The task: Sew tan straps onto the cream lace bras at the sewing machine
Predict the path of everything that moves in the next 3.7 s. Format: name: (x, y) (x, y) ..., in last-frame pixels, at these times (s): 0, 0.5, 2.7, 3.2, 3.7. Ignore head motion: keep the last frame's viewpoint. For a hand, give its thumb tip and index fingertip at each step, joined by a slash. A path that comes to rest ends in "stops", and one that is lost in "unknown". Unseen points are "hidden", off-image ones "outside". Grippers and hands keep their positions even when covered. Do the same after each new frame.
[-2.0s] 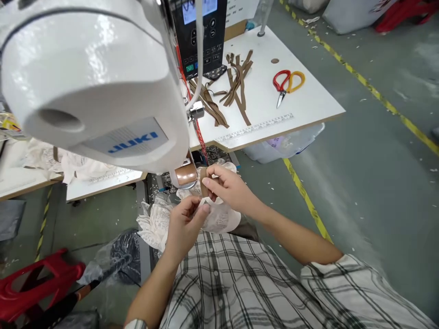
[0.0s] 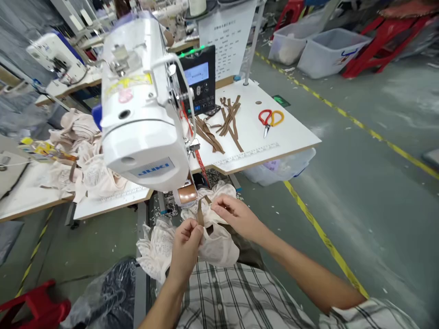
cream lace bra: (206, 238) (202, 242) (187, 217) stops
left hand: (202, 224)/(200, 237) (200, 219)/(203, 238) (177, 203)/(181, 197) stops
right hand: (212, 209)/(214, 215) (202, 228)/(206, 231) unknown

